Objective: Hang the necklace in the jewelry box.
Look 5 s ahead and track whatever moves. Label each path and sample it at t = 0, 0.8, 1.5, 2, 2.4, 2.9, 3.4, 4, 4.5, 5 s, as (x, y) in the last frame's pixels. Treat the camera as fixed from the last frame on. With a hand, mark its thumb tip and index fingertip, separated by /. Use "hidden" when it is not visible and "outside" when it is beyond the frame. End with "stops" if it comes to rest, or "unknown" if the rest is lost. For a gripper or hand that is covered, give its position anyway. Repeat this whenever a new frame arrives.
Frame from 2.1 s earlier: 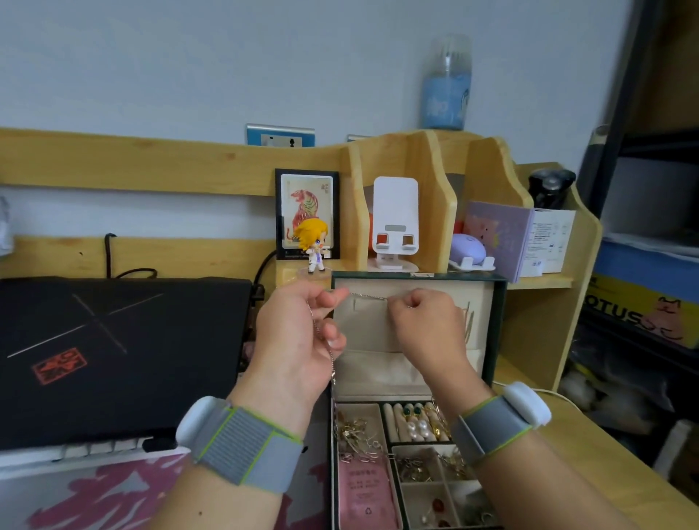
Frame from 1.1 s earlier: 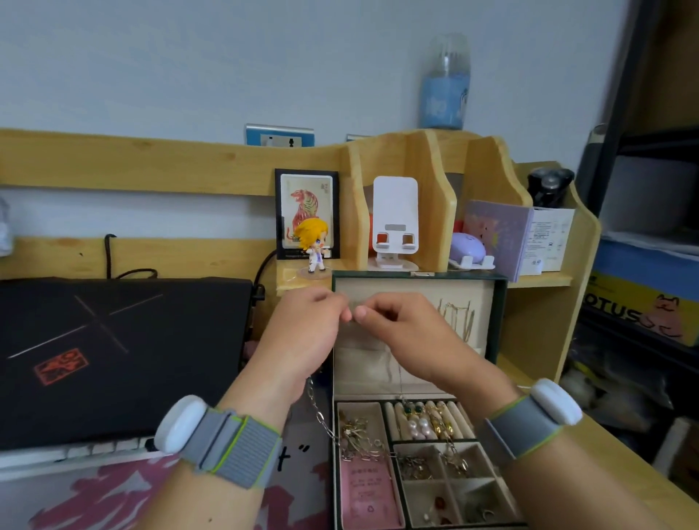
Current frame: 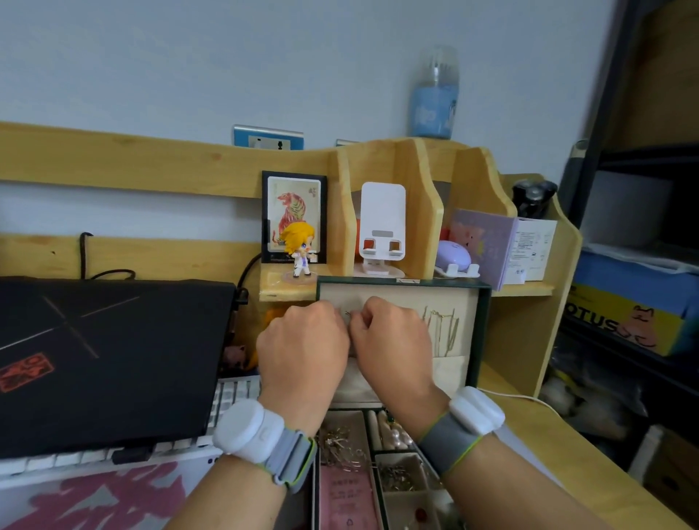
silver link necklace with pendant: (349, 320) (372, 334) (339, 387) (369, 377) (399, 361) (371, 371) (371, 383) (364, 357) (352, 398) (358, 368)
left hand: (335, 299)/(328, 326) (330, 306)/(322, 340) (344, 297)/(358, 314) (313, 280)/(332, 261) (292, 292)/(305, 272) (271, 281)/(286, 287) (306, 271)/(328, 267) (289, 261)/(309, 270) (296, 285)/(313, 274) (340, 282)/(353, 281)
right hand: (358, 307)/(367, 332) (373, 318)/(386, 324) (364, 374)/(339, 370) (412, 372)/(377, 376) (521, 322)/(482, 349) (460, 351)/(462, 372) (437, 296)/(428, 312) (431, 278)/(419, 296) (429, 295)/(419, 296) (388, 309)/(383, 291)

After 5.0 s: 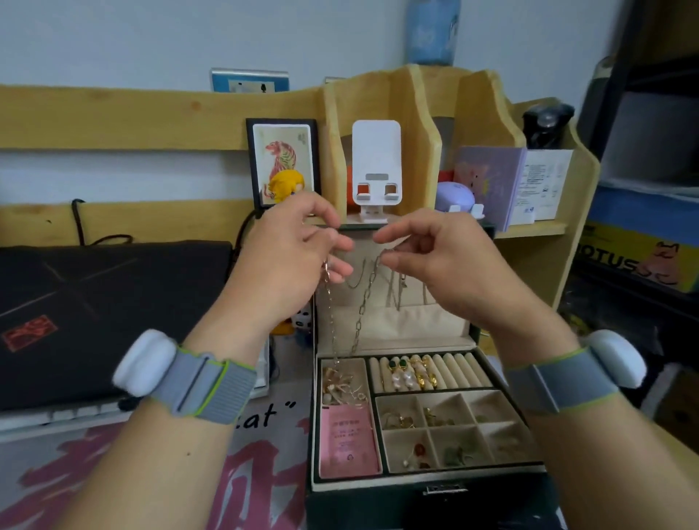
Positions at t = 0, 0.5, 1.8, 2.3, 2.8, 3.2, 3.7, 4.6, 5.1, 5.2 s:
silver link necklace with pendant: (352, 317) (367, 302) (369, 298) (373, 296) (372, 279) (372, 288) (365, 301) (359, 301) stops
left hand: (328, 230)/(341, 227) (367, 285)/(374, 276) (368, 255)/(373, 263) (352, 261)/(357, 272) (347, 252)/(338, 263) (348, 253)/(344, 267) (342, 262)/(349, 269) (335, 265)/(341, 267) (324, 266)/(325, 276) (324, 270)/(326, 275)
right hand: (381, 255)/(374, 236) (385, 219)/(386, 210) (381, 285)/(367, 276) (378, 264)/(378, 274) (377, 247)/(379, 261) (381, 250)/(382, 270) (386, 263)/(386, 276) (366, 262)/(362, 263) (365, 262)/(362, 261) (361, 262)/(358, 262)

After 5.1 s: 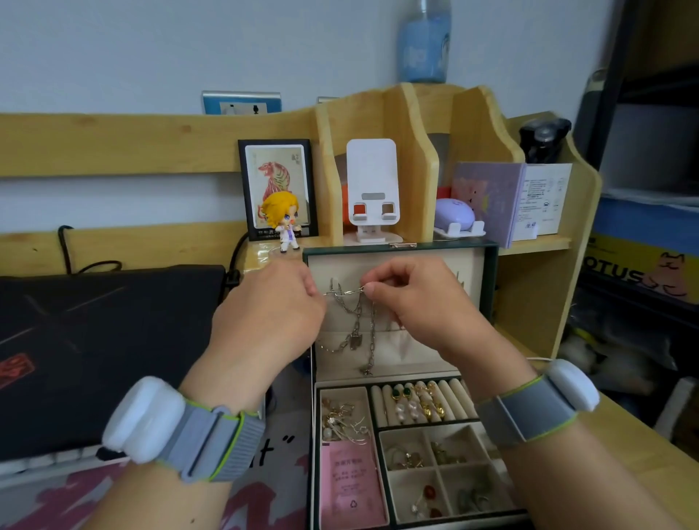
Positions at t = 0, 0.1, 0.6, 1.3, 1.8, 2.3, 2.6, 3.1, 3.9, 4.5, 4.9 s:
left hand: (321, 289)/(322, 301) (321, 294)/(324, 299) (344, 316)/(352, 306) (337, 277)/(345, 270) (329, 288)/(317, 303) (349, 290)/(342, 306) (327, 292)/(323, 311) (328, 289)/(323, 306) (329, 271)/(323, 283) (327, 271)/(322, 284) (327, 276)/(321, 285)
right hand: (365, 284)/(361, 283) (360, 284)/(357, 284) (355, 276)/(351, 274) (346, 316)/(335, 283) (353, 288)/(350, 282) (346, 290)/(344, 282) (353, 289)/(354, 289) (354, 281)/(355, 288) (342, 268)/(349, 289) (352, 260)/(355, 289) (350, 265)/(353, 290)

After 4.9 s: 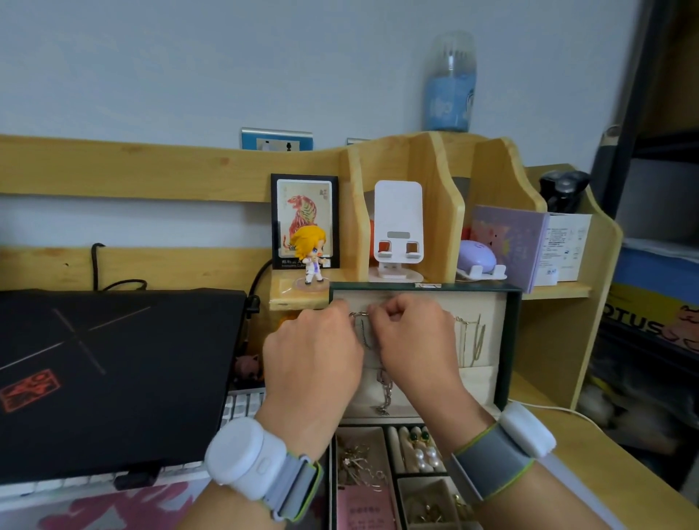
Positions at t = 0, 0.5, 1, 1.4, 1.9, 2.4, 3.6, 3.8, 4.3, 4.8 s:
silver link necklace with pendant: (376, 358) (374, 361) (376, 363) (374, 364) (368, 363) (370, 365) (397, 348) (399, 350) stops
left hand: (352, 311)/(345, 319) (356, 317)/(345, 328) (351, 341)/(336, 362) (339, 355)/(350, 356) (333, 380)/(359, 385) (347, 379)/(357, 387) (387, 315)/(377, 323) (396, 312)/(379, 312) (382, 313)/(381, 325) (382, 304)/(375, 320)
right hand: (374, 301)/(376, 326) (371, 319)/(377, 343) (415, 342)/(409, 351) (405, 373)/(395, 373) (372, 388)/(376, 393) (384, 370)/(391, 387) (401, 299)/(390, 316) (398, 305)/(388, 318) (402, 305)/(406, 334) (404, 304)/(409, 338)

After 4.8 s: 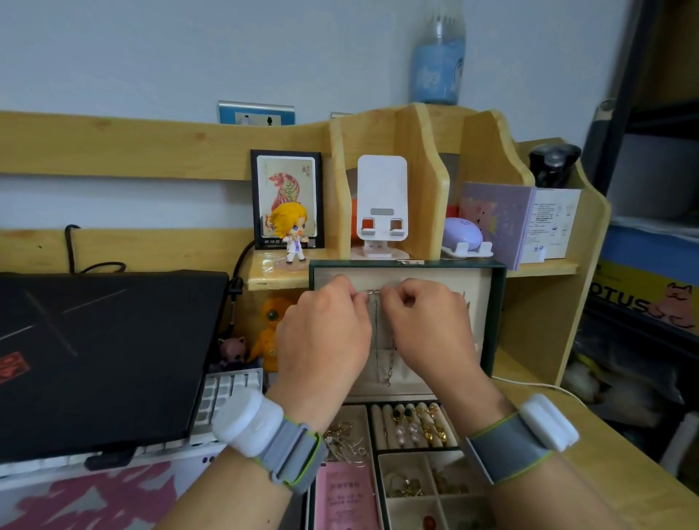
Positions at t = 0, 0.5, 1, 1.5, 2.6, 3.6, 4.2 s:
silver link necklace with pendant: (379, 333) (384, 336) (372, 339) (357, 338) (362, 314) (353, 325) (353, 325)
left hand: (364, 282)/(357, 299) (362, 280)/(356, 301) (355, 299)/(350, 328) (329, 341)/(339, 346) (338, 363)/(342, 359) (334, 342)/(344, 349) (344, 336)/(296, 309)
right hand: (387, 282)/(392, 316) (393, 287)/(400, 320) (381, 329)/(394, 343) (369, 354)/(373, 364) (369, 300)/(368, 316) (379, 344)/(366, 345) (464, 318)/(484, 347)

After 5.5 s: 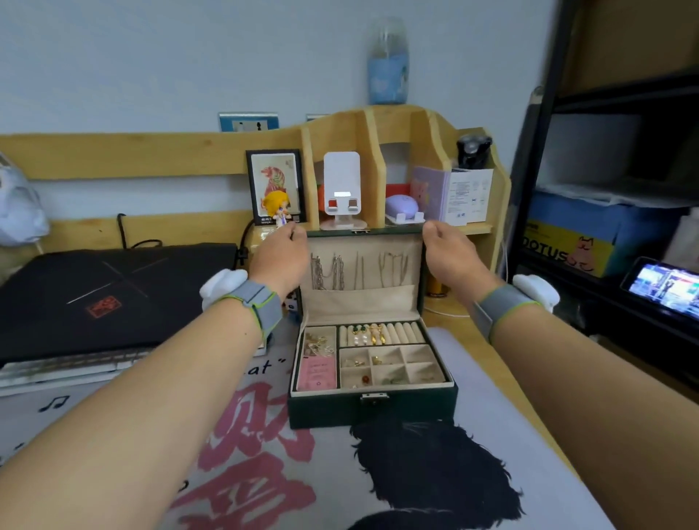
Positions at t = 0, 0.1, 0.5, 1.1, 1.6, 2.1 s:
left hand: (298, 226)/(294, 223) (294, 238)/(296, 236) (294, 271)/(285, 258) (292, 324)/(295, 305) (293, 385)/(298, 362) (278, 407)/(296, 369)
right hand: (429, 222)/(419, 229) (436, 232)/(429, 235) (440, 260)/(433, 272) (454, 314)/(446, 294) (452, 375)/(446, 354) (463, 391)/(449, 359)

